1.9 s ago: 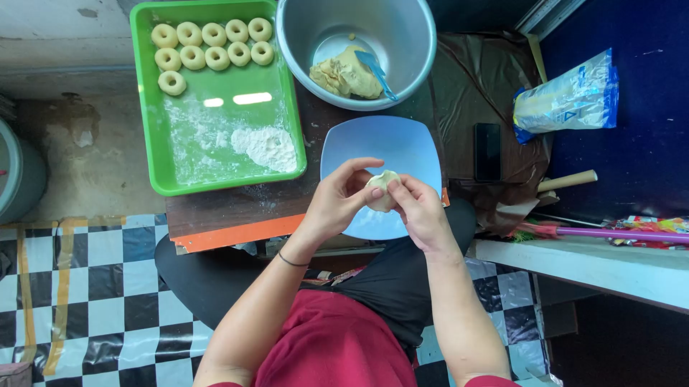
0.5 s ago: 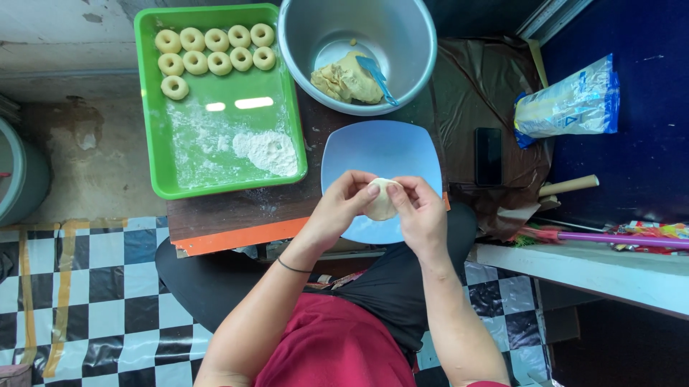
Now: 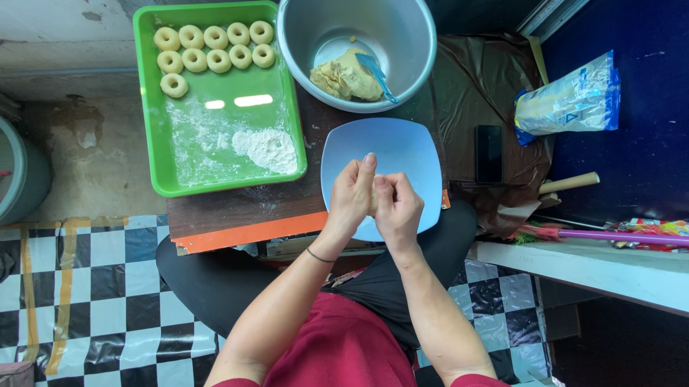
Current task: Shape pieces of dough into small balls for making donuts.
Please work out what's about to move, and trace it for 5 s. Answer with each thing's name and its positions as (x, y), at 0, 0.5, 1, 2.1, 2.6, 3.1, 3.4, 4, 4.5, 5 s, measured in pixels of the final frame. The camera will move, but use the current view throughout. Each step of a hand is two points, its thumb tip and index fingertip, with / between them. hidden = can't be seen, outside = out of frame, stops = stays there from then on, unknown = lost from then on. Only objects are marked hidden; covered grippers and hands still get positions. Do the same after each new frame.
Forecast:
small piece of dough: (376, 197) (373, 189) (380, 160) stops
left hand: (370, 157)/(374, 181) (368, 153)/(357, 177) (340, 185)/(340, 168) (323, 201)/(322, 200) stops
right hand: (380, 174)/(378, 191) (390, 164)/(381, 182) (391, 163)/(391, 147) (419, 186)/(397, 158) (404, 175)/(392, 153) (396, 166)/(384, 147) (390, 164)/(378, 147) (386, 174)/(370, 160) (396, 183)/(379, 167) (406, 188)/(389, 171)

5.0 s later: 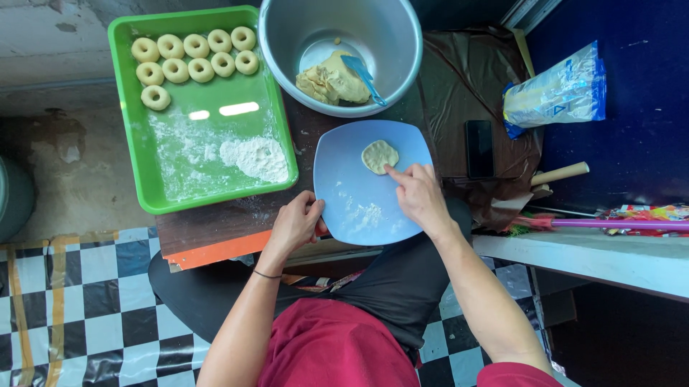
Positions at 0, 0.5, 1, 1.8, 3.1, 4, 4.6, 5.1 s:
right hand: (402, 187)/(384, 171) (409, 171)/(391, 154) (396, 166)/(384, 154) (385, 178)/(370, 163) (377, 171)/(362, 161) (385, 162)/(369, 146) (390, 162)/(375, 146) (393, 172)/(381, 157)

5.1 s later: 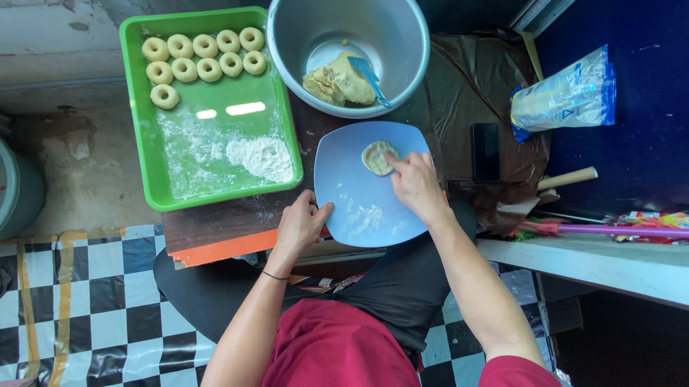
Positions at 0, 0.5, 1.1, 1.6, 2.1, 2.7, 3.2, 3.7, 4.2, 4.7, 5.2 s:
right hand: (397, 175)/(385, 159) (405, 178)/(390, 165) (395, 182)/(379, 172) (379, 177)/(366, 167) (378, 164)/(365, 160) (385, 160)/(377, 156) (398, 162)/(384, 155) (408, 176)/(390, 165) (391, 179)/(377, 166) (379, 176)/(364, 167) (382, 161)/(363, 152)

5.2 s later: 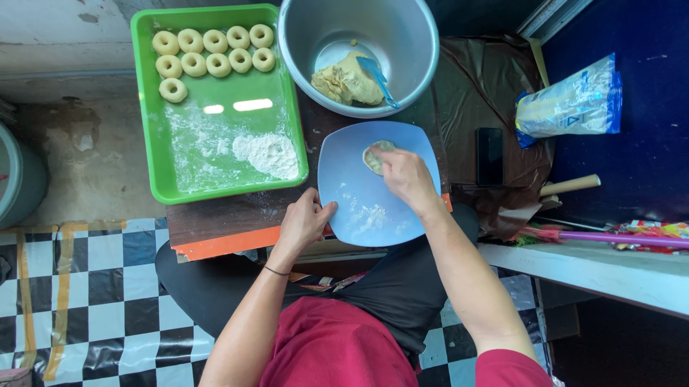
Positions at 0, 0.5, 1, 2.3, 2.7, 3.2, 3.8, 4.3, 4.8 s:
right hand: (389, 162)/(370, 153) (398, 165)/(383, 154) (408, 175)/(388, 156) (401, 174)/(381, 158) (395, 167)/(380, 156) (391, 180)/(377, 164) (405, 189)/(383, 166) (410, 173)/(389, 150) (391, 169)/(375, 147)

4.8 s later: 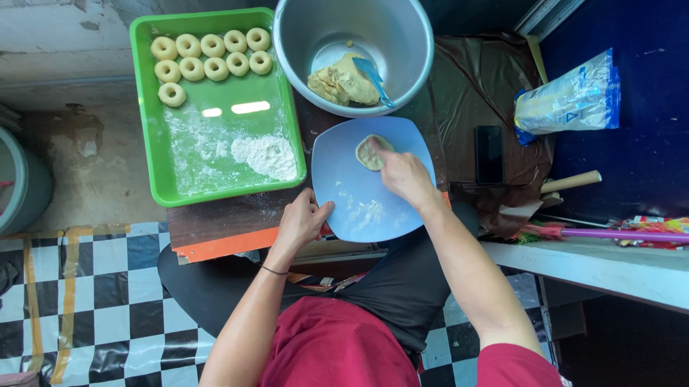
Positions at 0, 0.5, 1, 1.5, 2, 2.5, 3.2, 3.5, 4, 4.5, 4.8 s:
small piece of dough: (374, 153) (374, 156) (372, 158) (375, 153) (380, 160) (381, 171) (383, 174) (384, 171) (385, 174) (381, 176) hidden
right hand: (388, 169)/(372, 147) (381, 155)/(368, 140) (369, 176)/(367, 152) (361, 192)/(367, 158) (367, 199)/(374, 162) (368, 203)/(375, 168) (364, 191)/(369, 159) (387, 170)/(400, 144) (372, 175)/(376, 147) (370, 179)/(369, 167) (373, 174)/(375, 154)

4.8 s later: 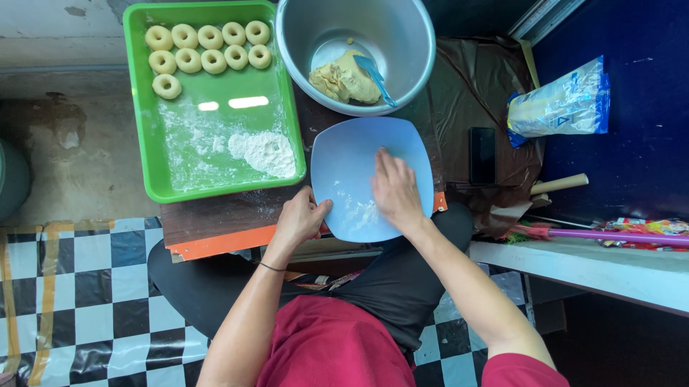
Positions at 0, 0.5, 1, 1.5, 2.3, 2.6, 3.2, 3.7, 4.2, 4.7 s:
small piece of dough: hidden hidden hidden hidden (384, 197) (391, 204) (401, 213) (396, 217) (394, 220) (391, 213)
left hand: (328, 205)/(320, 211) (330, 201)/(322, 199) (331, 202)/(323, 203) (330, 204)/(325, 202) (374, 217)/(362, 195) (394, 218)/(382, 195) (389, 218)/(388, 201) (383, 215)/(385, 209) (384, 216)/(389, 209) (390, 213)/(391, 191)
right hand: (371, 174)/(373, 154) (365, 190)/(358, 165) (362, 190)/(351, 166) (370, 192)/(358, 169) (399, 192)/(386, 175) (406, 205)/(400, 190) (394, 226)/(416, 203) (384, 233)/(400, 204) (383, 234)/(396, 200) (385, 222)/(395, 196)

